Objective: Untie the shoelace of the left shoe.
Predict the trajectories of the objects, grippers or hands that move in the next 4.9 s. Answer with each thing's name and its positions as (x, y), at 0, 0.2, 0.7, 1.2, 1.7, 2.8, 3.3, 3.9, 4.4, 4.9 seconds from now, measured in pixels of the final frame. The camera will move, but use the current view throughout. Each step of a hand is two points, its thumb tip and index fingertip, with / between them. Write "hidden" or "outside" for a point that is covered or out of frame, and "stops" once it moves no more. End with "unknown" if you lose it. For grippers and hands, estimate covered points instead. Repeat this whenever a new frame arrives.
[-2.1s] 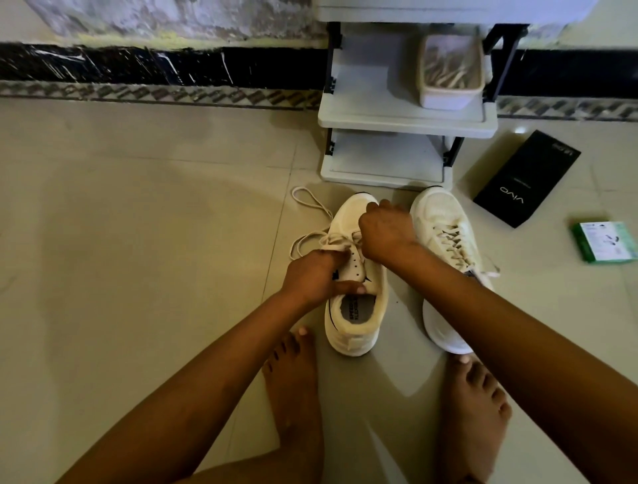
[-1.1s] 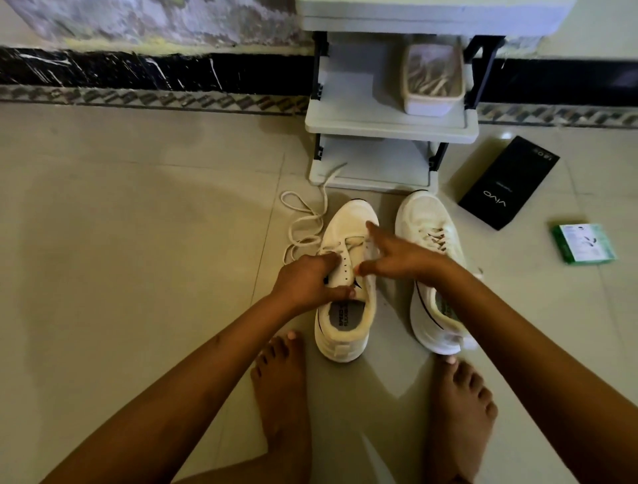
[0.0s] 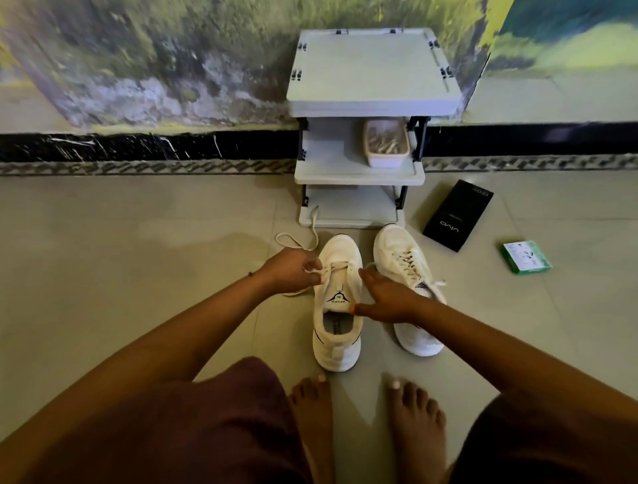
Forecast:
white shoelace: (309, 256) (311, 251) (313, 245) (311, 243) (312, 248) (330, 270) (341, 274) (343, 270) stops
left hand: (324, 279)/(322, 267) (338, 283)/(335, 268) (341, 269)/(342, 267) (349, 263)/(347, 265) (331, 270)/(334, 272) (331, 281)/(332, 276) (334, 285)/(339, 272) (343, 277)/(346, 263) (344, 269)/(346, 266) (343, 271)/(345, 267)
right hand: (347, 305)/(359, 263) (335, 304)/(354, 263) (323, 304)/(351, 262) stops

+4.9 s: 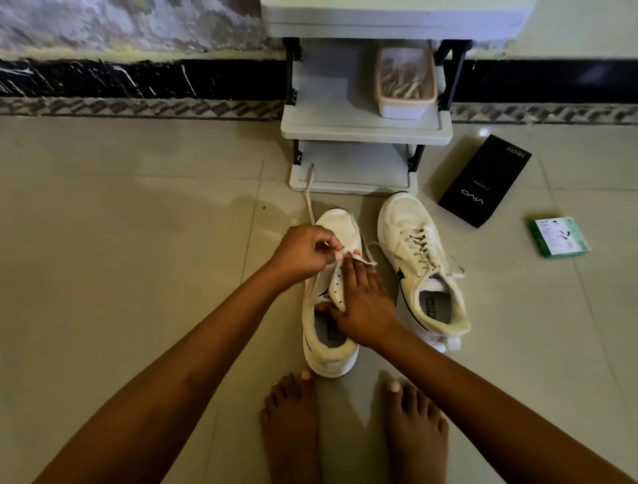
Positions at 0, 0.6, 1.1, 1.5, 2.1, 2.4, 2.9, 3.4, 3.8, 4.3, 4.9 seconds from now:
left hand: (339, 254)/(341, 250) (329, 258)/(331, 255) (325, 258)/(327, 254) (341, 262)/(340, 256) (313, 271)/(309, 252) (311, 273)/(309, 255) (308, 273)/(312, 257) (332, 256)/(331, 256) (326, 269)/(328, 239) (338, 253)/(335, 252) (334, 249)/(334, 247)
right hand: (315, 297)/(347, 247) (317, 298)/(347, 249) (316, 298)/(348, 247) (321, 299)/(350, 250) (314, 300)/(347, 248) (313, 301)/(346, 248) (314, 300)/(346, 250) (316, 299)/(346, 250) (319, 310)/(354, 269) (314, 301)/(354, 249) (315, 297)/(353, 246)

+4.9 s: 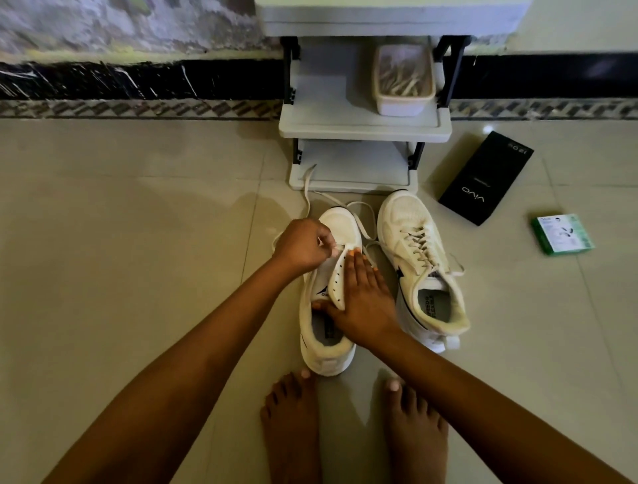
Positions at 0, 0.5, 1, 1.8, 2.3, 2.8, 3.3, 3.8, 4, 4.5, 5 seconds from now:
white shoelace: (339, 245) (335, 241) (337, 241) (338, 243) (342, 236) (338, 240) (342, 243) (351, 234) (351, 243) (341, 219) (346, 239)
left hand: (333, 248)/(333, 246) (330, 242)/(324, 248) (324, 249)/(332, 248) (325, 249)/(328, 251) (338, 250)/(341, 245) (324, 250)/(327, 247) (319, 253)/(323, 244) (332, 252)/(336, 237) (317, 251)/(322, 244) (334, 230)/(346, 221) (330, 251)/(324, 240)

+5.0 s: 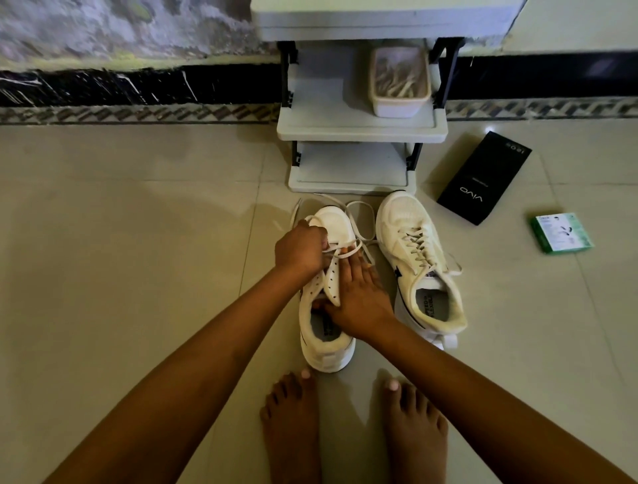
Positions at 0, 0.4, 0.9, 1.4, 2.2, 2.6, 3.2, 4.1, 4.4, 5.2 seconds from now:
white shoelace: (344, 239) (353, 221) (346, 226) (347, 225) (348, 225) (347, 227) (347, 232) (338, 209) (346, 219) (347, 222)
left hand: (328, 252)/(322, 241) (358, 224)/(353, 223) (322, 255)/(324, 245) (337, 238)/(334, 245) (338, 240)/(341, 241) (326, 247)/(321, 246) (324, 262)/(325, 248) (325, 199)/(322, 175) (321, 284)/(316, 241) (334, 295)/(319, 251)
right hand: (311, 293)/(343, 243) (311, 294)/(343, 243) (310, 295)/(343, 243) (311, 293)/(343, 243) (314, 294)/(347, 243) (309, 295)/(343, 242) (314, 295)/(343, 246) (306, 299)/(341, 245) (348, 260)/(350, 251) (362, 220)/(354, 225)

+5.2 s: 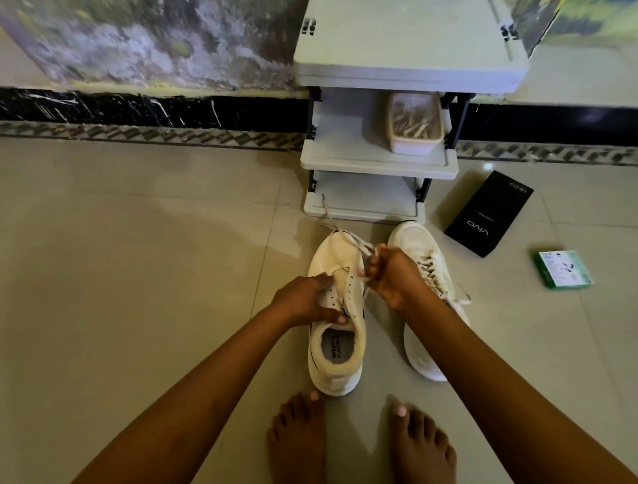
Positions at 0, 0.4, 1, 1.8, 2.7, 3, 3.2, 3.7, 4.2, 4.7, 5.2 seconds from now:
white shoelace: (362, 247) (364, 251) (363, 253) (361, 261) (357, 238) (365, 275) (365, 276) (370, 221) (371, 280) stops
right hand: (377, 246)/(370, 251) (362, 274)/(363, 281) (364, 270)/(367, 274) (359, 270)/(364, 273) (354, 219)/(349, 224) (351, 270)/(360, 277) (351, 276)/(361, 282) (363, 208)/(353, 212) (373, 280)/(375, 284) (376, 278)/(378, 281) (374, 294)/(372, 293)

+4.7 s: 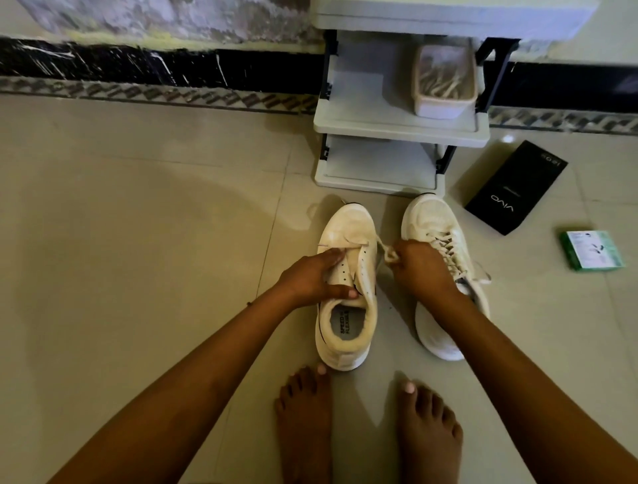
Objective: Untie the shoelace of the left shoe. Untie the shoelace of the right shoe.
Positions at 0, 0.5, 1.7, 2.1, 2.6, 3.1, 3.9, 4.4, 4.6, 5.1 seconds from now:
white shoelace: (388, 253) (382, 251) (377, 242) (373, 240) (431, 170) (558, 256) (531, 287) stops
white sneaker: (448, 267) (448, 267) (448, 267) (448, 267) (448, 267) (448, 267) (450, 281) (431, 284) stops
white shoelace: (448, 252) (448, 252) (448, 252) (448, 252) (448, 252) (448, 252) (448, 252) (430, 266) (431, 266) (432, 254)
left hand: (356, 291)/(345, 245) (356, 291)/(344, 244) (357, 292)/(343, 245) (357, 292)/(346, 248) (356, 288)/(342, 244) (365, 240)/(361, 214) (449, 299)/(442, 256) (414, 284)/(413, 281) (424, 295)/(415, 268) (412, 297)/(421, 285)
right hand: (390, 253)/(392, 257) (386, 270)/(384, 269) (364, 241)/(378, 241) (371, 236)/(372, 244) (431, 159)/(418, 163) (565, 235)/(555, 246) (460, 294)/(464, 262) (450, 293)/(443, 270) (446, 296)/(449, 267) (440, 289)/(452, 260)

